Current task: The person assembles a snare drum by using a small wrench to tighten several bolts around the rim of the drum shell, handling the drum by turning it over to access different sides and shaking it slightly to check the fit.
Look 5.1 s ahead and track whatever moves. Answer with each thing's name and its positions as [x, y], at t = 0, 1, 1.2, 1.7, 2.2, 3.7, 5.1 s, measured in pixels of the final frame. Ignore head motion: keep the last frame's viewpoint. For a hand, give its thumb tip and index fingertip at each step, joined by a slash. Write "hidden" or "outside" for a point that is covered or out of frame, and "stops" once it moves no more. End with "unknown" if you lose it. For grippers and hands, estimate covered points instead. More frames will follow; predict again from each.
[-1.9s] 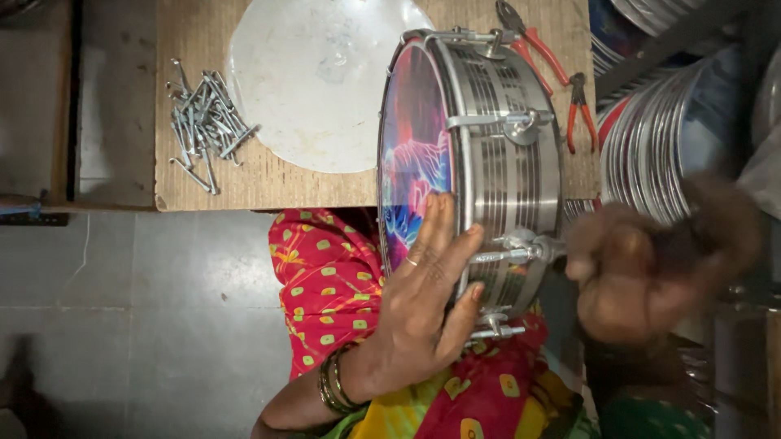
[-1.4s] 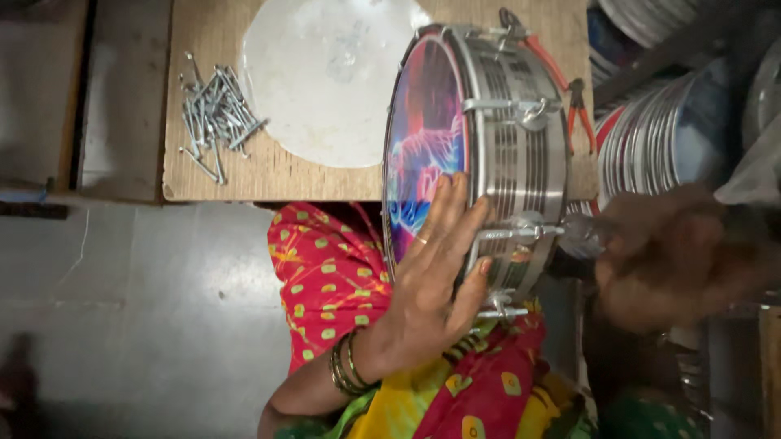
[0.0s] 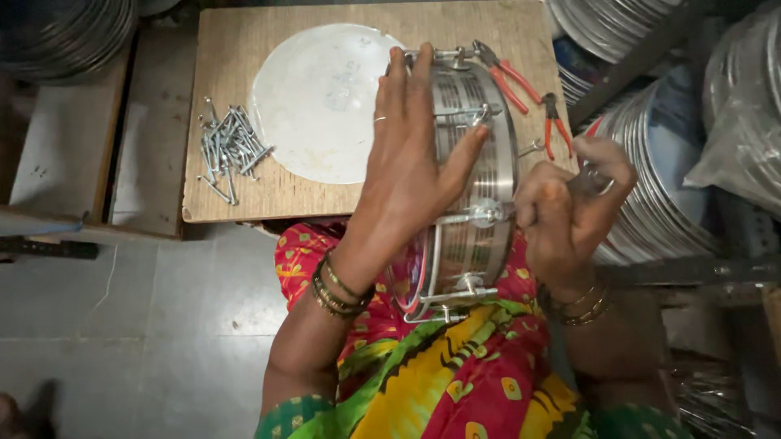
steel snare drum: [454, 185] [363, 213] [354, 218] [377, 162] [414, 119] [405, 145] [410, 153]
flat metal wrench: [574, 187] hidden hidden hidden [520, 145] [513, 182] [459, 113]
left hand: [472, 134]/[417, 54] [285, 211]/[271, 156] [269, 220]/[255, 168] [311, 206]/[290, 150] [372, 149]/[362, 83] [383, 187]/[349, 175] [386, 197]/[353, 175]
right hand: [552, 181]/[577, 150] [447, 212]/[447, 232] [436, 219]/[437, 240] [437, 178]/[427, 190] [529, 119]/[531, 98] [527, 181]/[568, 154] [457, 87]/[450, 40]

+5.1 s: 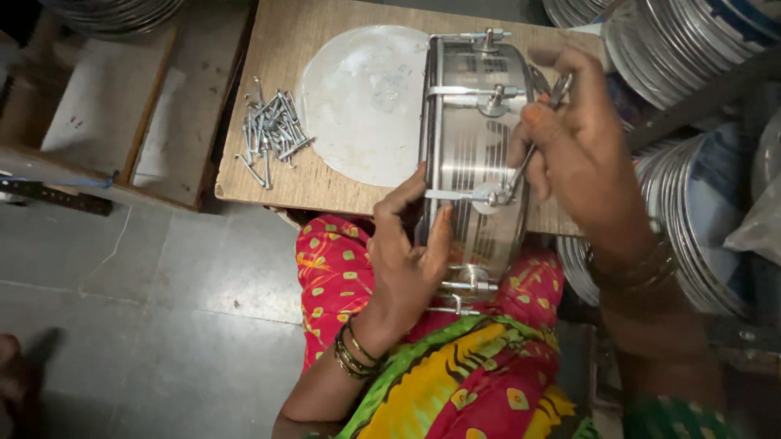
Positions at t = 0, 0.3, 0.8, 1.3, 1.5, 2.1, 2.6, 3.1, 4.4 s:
flat metal wrench: [537, 138] [591, 198] [529, 135] [539, 220] [559, 147] [541, 219] [548, 121] [566, 161] [587, 169]
right hand: [541, 112]/[543, 64] [584, 184]/[625, 143] [523, 114]/[529, 57] [538, 211]/[555, 191] [538, 142]/[561, 87] [547, 218]/[568, 198] [538, 108]/[551, 45] [542, 152]/[559, 100] [561, 156]/[582, 100]

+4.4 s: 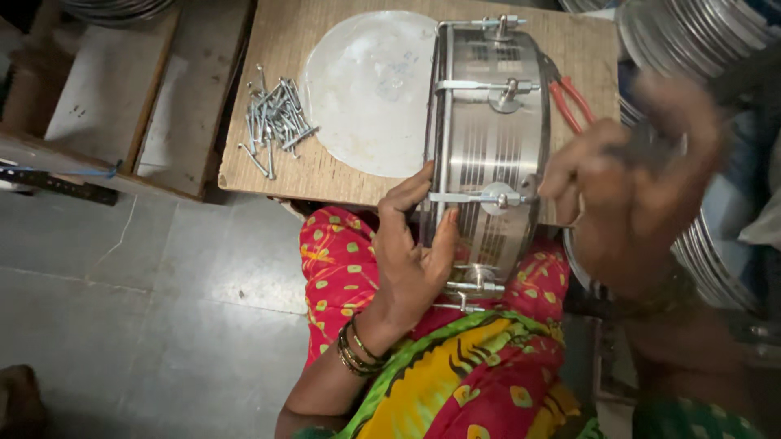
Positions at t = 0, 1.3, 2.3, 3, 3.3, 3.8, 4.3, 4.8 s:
flat metal wrench: [604, 165] [564, 187] [558, 172] [548, 231] [533, 151] [540, 236] [532, 156] [536, 239]
left hand: [450, 213]/[421, 188] [446, 215]/[422, 192] [450, 218]/[422, 195] [453, 224]/[425, 200] [452, 229]/[423, 205] [452, 227]/[424, 203] stops
right hand: [576, 150]/[600, 91] [545, 179]/[562, 143] [538, 154]/[545, 102] [536, 231]/[540, 209] [518, 144]/[515, 83] [539, 229]/[535, 226] [513, 142]/[512, 82] [529, 232]/[513, 221]

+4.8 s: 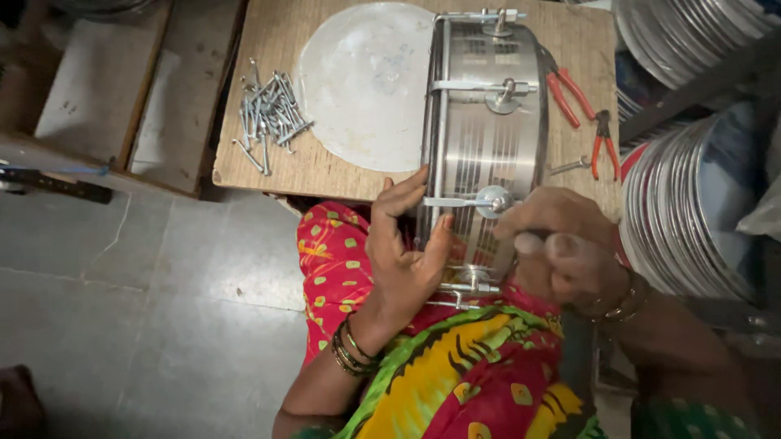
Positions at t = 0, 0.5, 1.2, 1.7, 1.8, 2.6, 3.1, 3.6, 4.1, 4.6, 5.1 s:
flat metal wrench: [537, 232] [522, 139] [571, 190] [600, 193] [554, 226] [579, 146] [553, 228] [579, 211] [537, 141] [530, 239] [543, 164]
right hand: [530, 224]/[514, 214] [514, 126]/[498, 68] [557, 181]/[553, 172] [573, 185]/[608, 136] [551, 217]/[561, 192] [568, 149]/[614, 90] [553, 231]/[579, 236] [579, 200]/[537, 193] [522, 131]/[524, 72] [521, 230]/[516, 231] [532, 160]/[550, 109]

